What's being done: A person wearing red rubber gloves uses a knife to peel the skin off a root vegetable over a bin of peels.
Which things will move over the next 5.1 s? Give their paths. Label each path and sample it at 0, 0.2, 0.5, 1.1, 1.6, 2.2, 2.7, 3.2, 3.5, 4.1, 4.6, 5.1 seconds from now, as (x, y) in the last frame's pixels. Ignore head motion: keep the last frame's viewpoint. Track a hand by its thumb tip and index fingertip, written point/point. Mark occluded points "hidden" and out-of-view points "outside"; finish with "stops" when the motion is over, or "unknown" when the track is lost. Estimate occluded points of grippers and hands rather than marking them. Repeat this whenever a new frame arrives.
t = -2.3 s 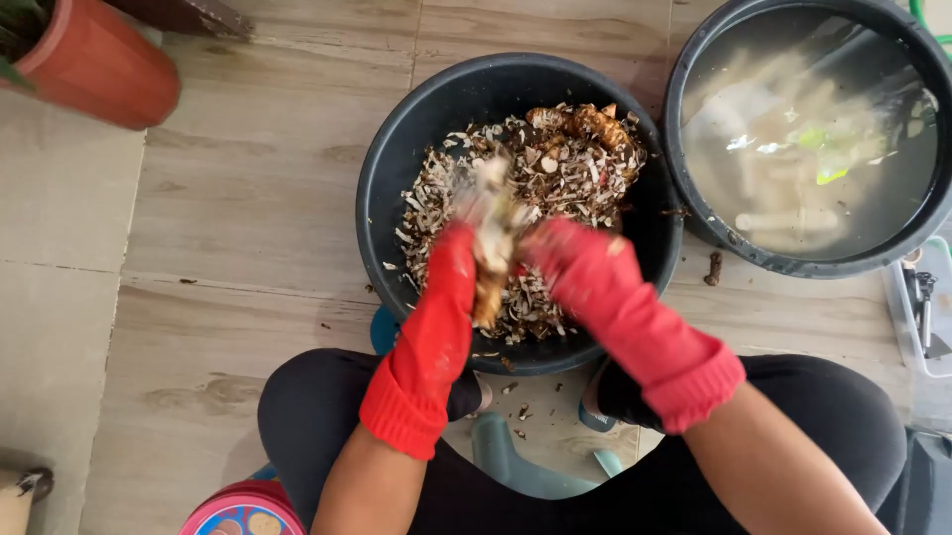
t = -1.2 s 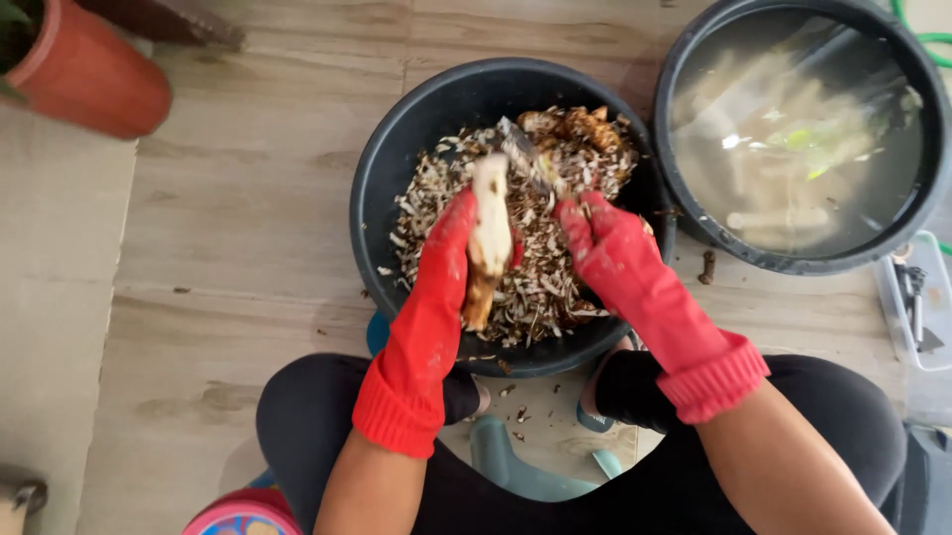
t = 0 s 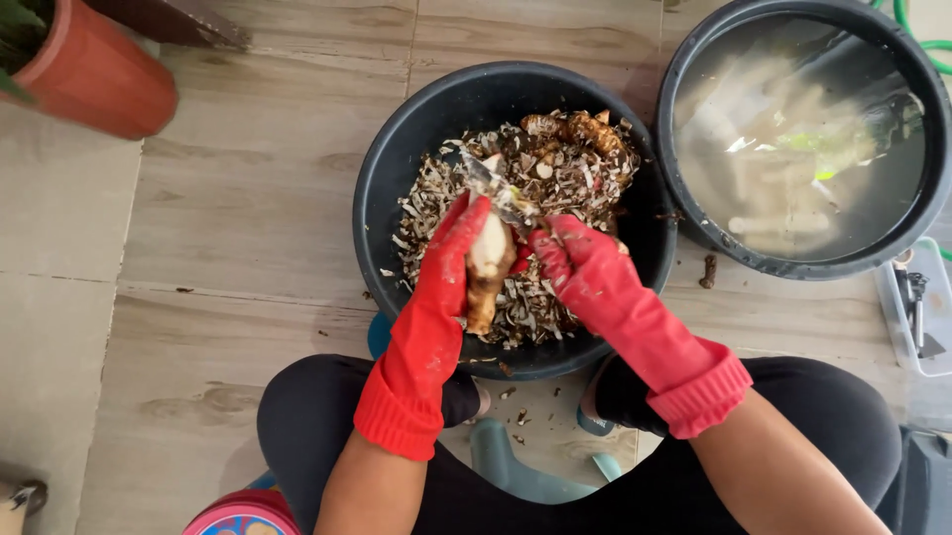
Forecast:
long white-fleshed root vegetable: (488, 250) (479, 241) (485, 252) (486, 259) (484, 245) (505, 267) (510, 275) (503, 254) (502, 247) (502, 259) (505, 259) (492, 259)
knife with yellow handle: (528, 213) (505, 247) (512, 227) (529, 199) (510, 238) (538, 191) (561, 173) (559, 176) (525, 213) (562, 168) stops
left hand: (485, 212)/(489, 196) (467, 229)/(486, 206) (468, 230)/(505, 218) (463, 211)/(507, 227) (454, 232)/(483, 245) (491, 220)/(512, 230) (510, 231)/(535, 218) (478, 222)/(507, 206) (469, 241)/(515, 252) (477, 225)/(496, 205) (489, 222)/(500, 198) (479, 215)/(516, 198)
right hand: (534, 239)/(532, 235) (522, 267)/(513, 260) (525, 250)/(518, 243) (524, 263)/(517, 262) (529, 261)/(522, 251) (547, 220)/(551, 215) (556, 206)/(566, 198) (579, 206)/(563, 200) (571, 232)/(564, 222) (557, 203)/(571, 191) (553, 204)/(557, 195) (560, 197)/(558, 197)

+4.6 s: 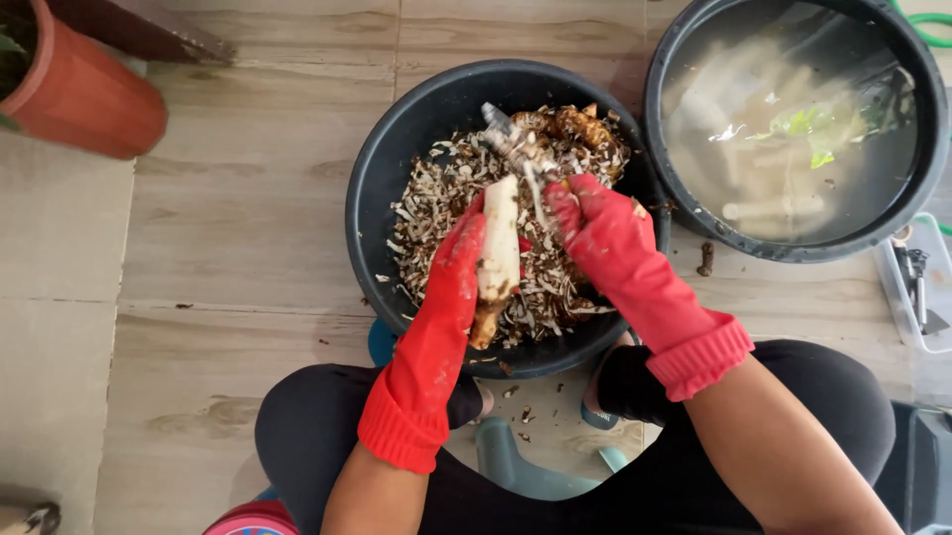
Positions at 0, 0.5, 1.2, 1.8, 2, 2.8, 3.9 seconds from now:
long white-fleshed root vegetable: (498, 260) (485, 260) (473, 240) (504, 262) (481, 243) (514, 261) (491, 240)
knife with yellow handle: (544, 168) (546, 167) (493, 252) (534, 179) (508, 228) (570, 152) (552, 171)
left hand: (480, 224)/(489, 199) (470, 217)/(506, 197) (443, 214)/(474, 229) (493, 233)/(510, 234) (457, 226)/(492, 257) (500, 228)/(500, 205) (529, 264)/(488, 200)
right hand: (543, 202)/(547, 192) (550, 194)/(548, 194) (507, 267)/(502, 258) (540, 218)/(536, 225) (526, 259)/(518, 259) (584, 174)/(582, 181) (562, 201)/(560, 200)

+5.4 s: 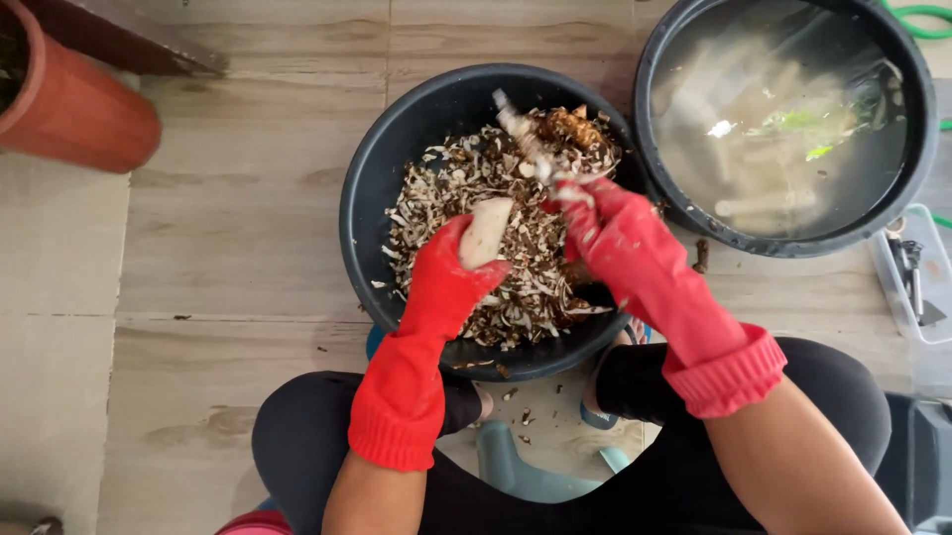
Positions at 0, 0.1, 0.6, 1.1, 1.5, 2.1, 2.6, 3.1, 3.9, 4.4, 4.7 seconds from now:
long white-fleshed root vegetable: (480, 242) (476, 237) (459, 235) (515, 252) (479, 243) (471, 237) (481, 255) (470, 249) (489, 253) stops
knife with yellow handle: (547, 169) (528, 196) (560, 179) (594, 161) (539, 178) (541, 217) (510, 218) (486, 251) (544, 178) (547, 179) (522, 190)
left hand: (516, 269)/(485, 220) (499, 259)/(478, 220) (472, 220)/(460, 193) (485, 242)/(500, 220) (490, 280)/(477, 221) (474, 270)/(466, 201) (503, 282)/(494, 234) (493, 276)/(489, 275) (498, 282)/(484, 216) (499, 273)/(480, 201) (497, 277)/(483, 219)
right hand: (558, 199)/(550, 195) (541, 233)/(535, 222) (531, 227)/(516, 259) (598, 153)/(551, 179) (534, 214)/(538, 226) (545, 225)/(548, 217) (520, 244)/(526, 223) (503, 239)/(516, 266) (547, 205)/(562, 203) (550, 203)/(560, 212) (542, 214)/(553, 227)

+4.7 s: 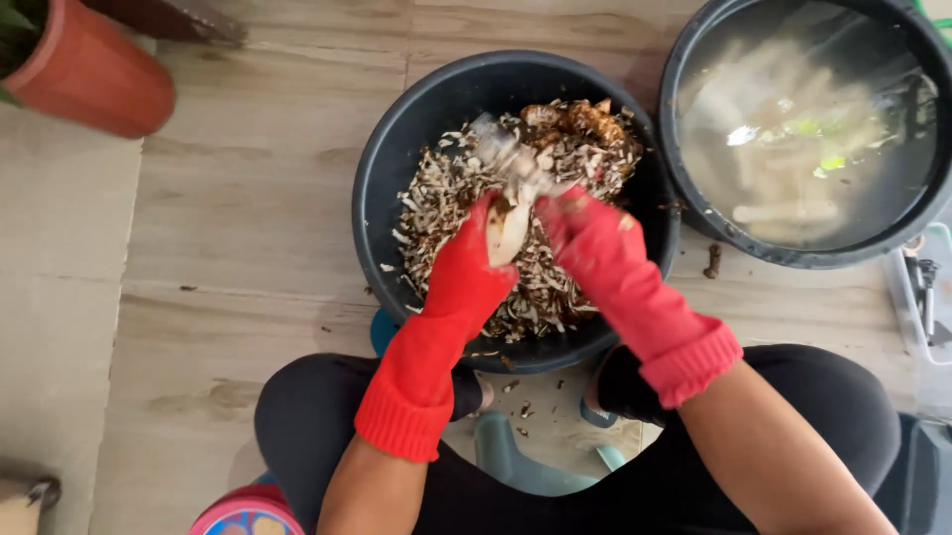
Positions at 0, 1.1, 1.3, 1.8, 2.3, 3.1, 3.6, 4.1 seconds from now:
knife with yellow handle: (535, 183) (552, 166) (536, 181) (512, 210) (512, 226) (552, 174) (537, 185) (553, 179)
left hand: (506, 271)/(495, 211) (512, 277)/(492, 203) (521, 267)/(497, 203) (520, 272)/(506, 229) (526, 258)/(516, 216) (519, 262)/(504, 212) (522, 261)/(511, 213) (515, 278)/(512, 215)
right hand: (555, 208)/(565, 222) (555, 201)/(566, 207) (540, 210)/(549, 219) (539, 227)/(539, 200) (530, 239)/(537, 246) (558, 201)/(568, 212) (546, 216)/(551, 223) (556, 204)/(555, 213)

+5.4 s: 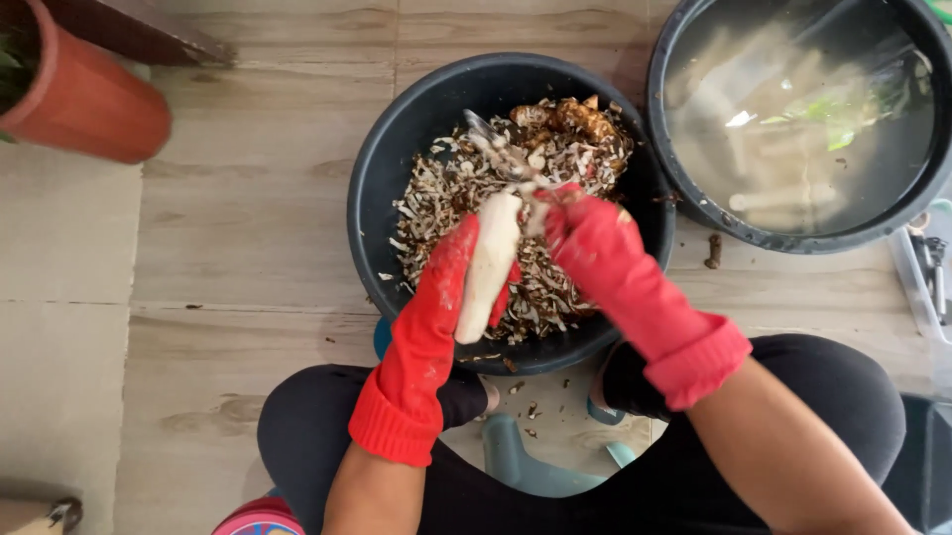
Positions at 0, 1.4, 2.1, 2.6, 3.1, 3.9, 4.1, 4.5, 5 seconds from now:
long white-fleshed root vegetable: (488, 265) (477, 250) (481, 248) (475, 255) (478, 253) (469, 254) (470, 251) (483, 267) (457, 253)
knife with yellow handle: (530, 180) (515, 190) (539, 175) (538, 168) (537, 171) (511, 204) (495, 235) (543, 183) (492, 233)
left hand: (483, 227)/(495, 217) (508, 273)/(486, 215) (508, 275)/(482, 213) (507, 273)/(494, 221) (510, 277)/(493, 216) (448, 215)/(492, 223) (458, 224)/(496, 240) (460, 215)/(495, 227) (438, 204)/(477, 202)
right hand: (555, 210)/(560, 218) (543, 219)/(536, 209) (549, 217)/(549, 211) (549, 195)/(561, 202) (548, 197)/(555, 209) (546, 213)/(541, 205) (506, 250)/(508, 237) (553, 197)/(555, 202) (507, 248)/(500, 234)

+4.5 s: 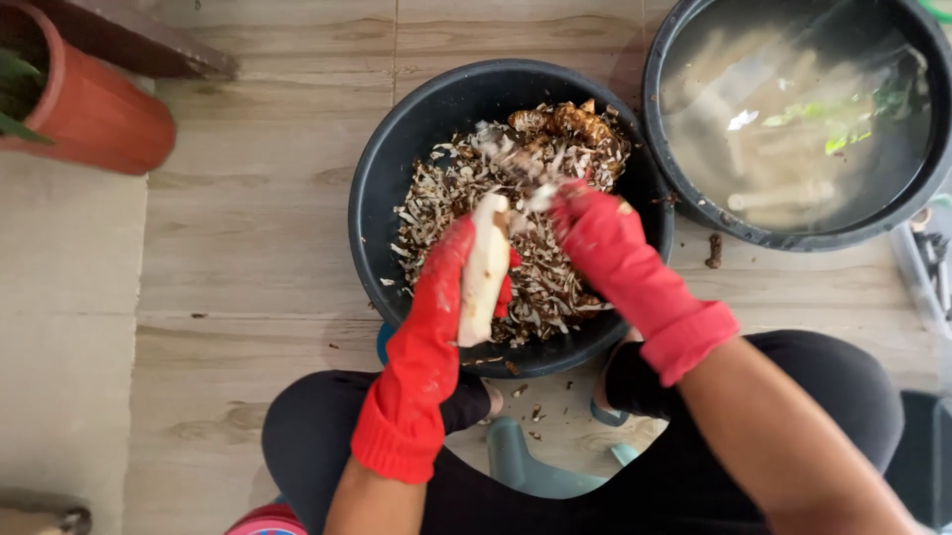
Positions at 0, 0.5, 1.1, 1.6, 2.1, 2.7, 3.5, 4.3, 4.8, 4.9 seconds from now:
long white-fleshed root vegetable: (485, 269) (460, 255) (476, 266) (454, 243) (459, 243) (468, 245) (446, 239) (477, 256) (497, 282) (484, 272)
knife with yellow handle: (544, 186) (494, 235) (528, 178) (506, 244) (506, 229) (521, 210) (503, 245) (522, 220) (547, 181) (548, 175)
left hand: (463, 217)/(497, 229) (441, 207)/(479, 204) (442, 214)/(509, 236) (475, 245)/(444, 187) (478, 242)/(437, 195) (484, 238)/(457, 197) (438, 196)/(467, 193) (456, 224)/(477, 216) (477, 232)/(504, 220) (466, 231)/(490, 216)
right hand: (554, 199)/(557, 205) (509, 250)/(502, 236) (544, 207)/(553, 212) (522, 264)/(536, 267) (513, 251)/(523, 255) (530, 226)/(527, 237) (523, 264)/(537, 286) (523, 249)/(533, 257) (545, 213)/(559, 211) (556, 201)/(569, 208)

